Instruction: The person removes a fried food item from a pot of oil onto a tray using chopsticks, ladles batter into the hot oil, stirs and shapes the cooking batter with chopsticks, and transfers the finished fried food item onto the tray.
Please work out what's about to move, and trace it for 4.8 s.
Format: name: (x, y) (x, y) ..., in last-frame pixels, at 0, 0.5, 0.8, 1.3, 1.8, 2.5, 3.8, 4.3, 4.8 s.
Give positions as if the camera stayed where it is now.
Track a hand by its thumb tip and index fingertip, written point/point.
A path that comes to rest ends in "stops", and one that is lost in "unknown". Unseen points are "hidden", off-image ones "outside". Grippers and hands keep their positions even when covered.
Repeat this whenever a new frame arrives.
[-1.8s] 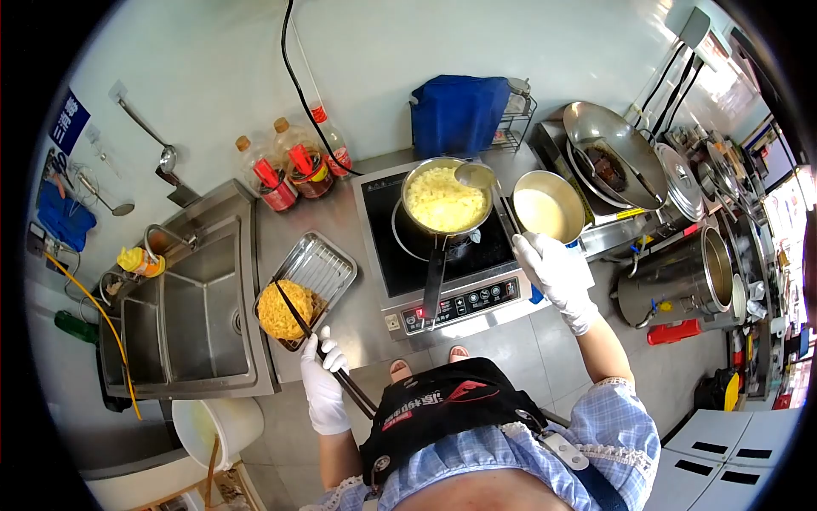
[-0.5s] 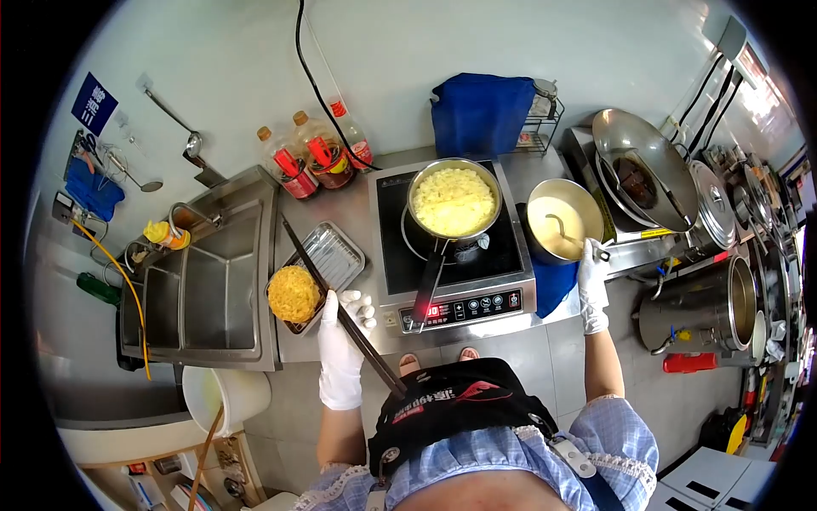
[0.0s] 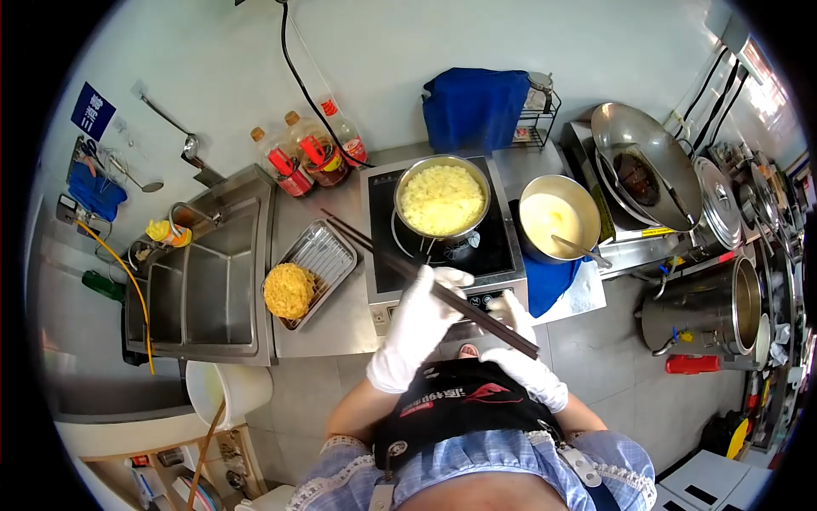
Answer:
long dark chopsticks: (430, 285) (519, 241) (530, 234) (506, 244) (492, 253) (489, 260) (484, 247) (498, 232) (495, 232)
left hand: (424, 269)/(453, 277) (414, 291)/(409, 272) (413, 300)/(421, 301) (410, 309)/(419, 310) (368, 305)/(384, 303) (356, 301)/(369, 301) stops
right hand: (483, 351)/(507, 294) (571, 277)/(563, 261) (581, 260)/(567, 246) (525, 270)/(524, 258) (498, 276)/(497, 263) (495, 282)/(493, 268) (495, 270)/(493, 257) (551, 239)/(543, 234) (543, 236)/(538, 230)

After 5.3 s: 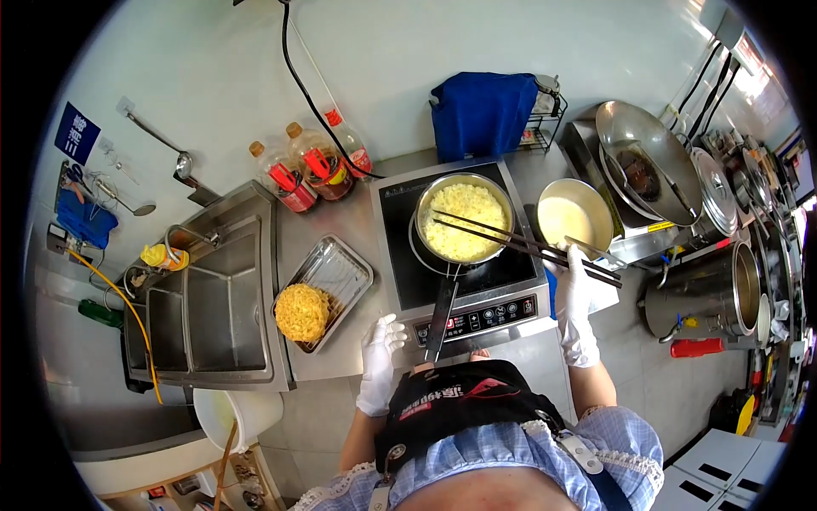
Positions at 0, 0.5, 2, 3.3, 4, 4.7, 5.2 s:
long dark chopsticks: (527, 247) (531, 248) (532, 240) (528, 236) (539, 264) (517, 267) (530, 267)
right hand: (574, 246)/(565, 241) (582, 238)/(574, 235) (578, 234)/(572, 229) (576, 232)/(569, 227) (553, 291)/(551, 277) (526, 295)/(525, 280) (537, 291)/(537, 277)

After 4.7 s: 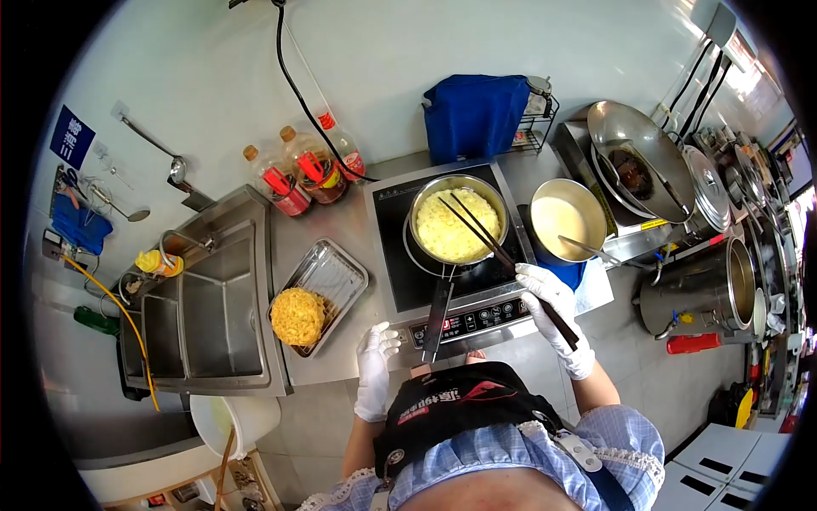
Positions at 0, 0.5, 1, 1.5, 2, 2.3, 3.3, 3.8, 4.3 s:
long dark chopsticks: (512, 266) (525, 266) (505, 265) (528, 269) (508, 264) (519, 265) (531, 272) (525, 268) (513, 264)
round yellow batter fritter: (457, 225) (456, 225) (455, 225) (457, 225) (457, 224) (457, 224) (489, 226) (458, 223) (452, 226)

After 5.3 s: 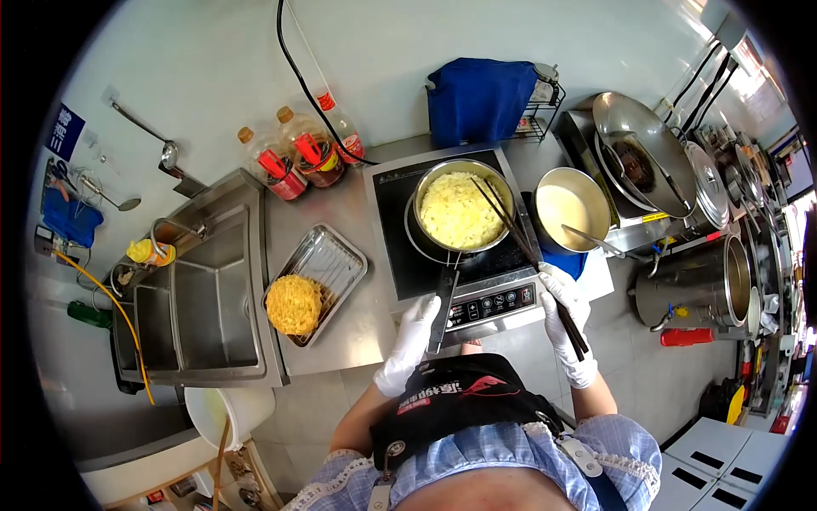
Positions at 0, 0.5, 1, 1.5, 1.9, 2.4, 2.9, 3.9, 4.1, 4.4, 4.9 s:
long dark chopsticks: (534, 262) (517, 254) (533, 255) (520, 251) (527, 254) (515, 253) (516, 257) (559, 254) (571, 268) (569, 295) (504, 300)
steel saucepan with black handle: (463, 212) (464, 211) (464, 211) (464, 211) (464, 211) (464, 211) (464, 211) (458, 212) (456, 217) (455, 225) (459, 228)
left hand: (436, 299)/(445, 300) (410, 309)/(423, 308) (403, 310)/(415, 309) (414, 311)/(426, 311) (420, 306)/(434, 308) (427, 301)/(443, 306) (443, 301)/(451, 305) (455, 308)/(455, 316) (455, 314)/(454, 321) stops
right hand: (540, 290)/(542, 276) (523, 280)/(522, 264) (544, 280)/(543, 265) (526, 275)/(525, 260) (532, 281)/(531, 267) (522, 282)/(521, 266) (523, 286)/(524, 272) (589, 270)/(589, 259) (595, 288)/(595, 272) (584, 316)/(590, 304) (505, 343)/(501, 328)

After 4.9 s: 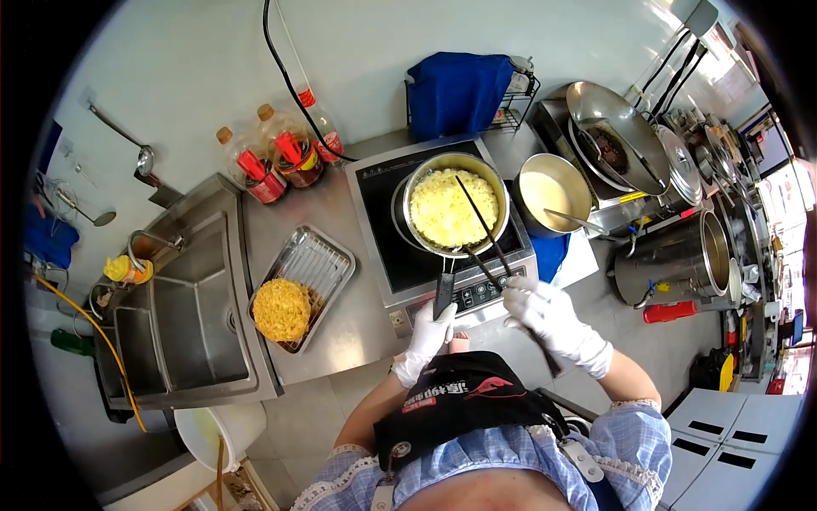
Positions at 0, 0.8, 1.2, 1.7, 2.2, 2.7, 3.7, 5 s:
long dark chopsticks: (508, 277) (558, 225) (536, 193) (602, 172) (603, 192) (587, 201) (536, 229) (496, 247)
left hand: (453, 305)/(452, 312) (456, 299)/(456, 306) (459, 290)/(459, 298) (455, 287)/(458, 295) (423, 298)/(432, 298) (414, 306)/(423, 304) (401, 310)/(411, 311) (400, 312)/(409, 313)
right hand: (513, 320)/(509, 304) (566, 217)/(557, 213) (566, 183)/(559, 180) (628, 146)/(613, 154) (623, 179)/(609, 177) (585, 195)/(584, 188) (539, 260)/(540, 235) (500, 290)/(497, 269)

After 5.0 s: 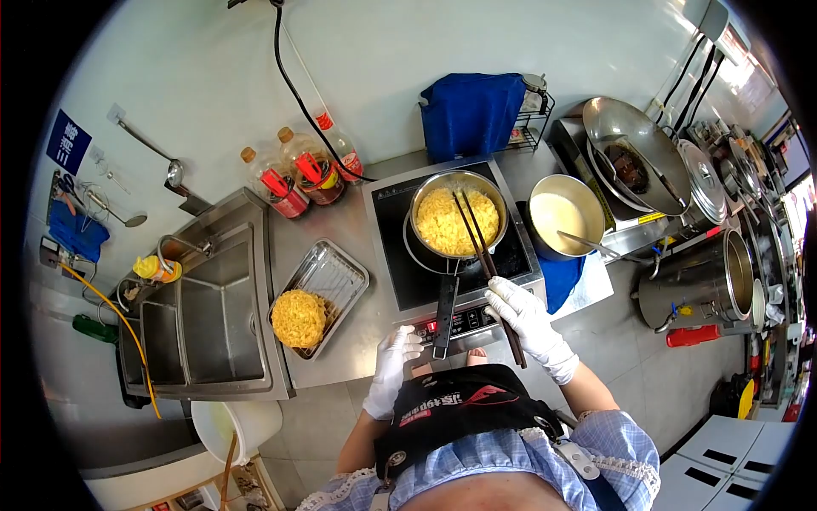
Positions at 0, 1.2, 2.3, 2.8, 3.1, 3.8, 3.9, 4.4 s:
long dark chopsticks: (492, 272) (508, 264) (495, 273) (496, 273) (499, 272) (521, 244) (526, 241) (548, 237)
right hand: (494, 314)/(490, 293) (522, 286)/(520, 273) (498, 307)/(498, 292) (500, 307)/(499, 293) (506, 303)/(508, 291) (571, 241)/(563, 237) (575, 237)/(567, 233) (588, 259)/(580, 250)

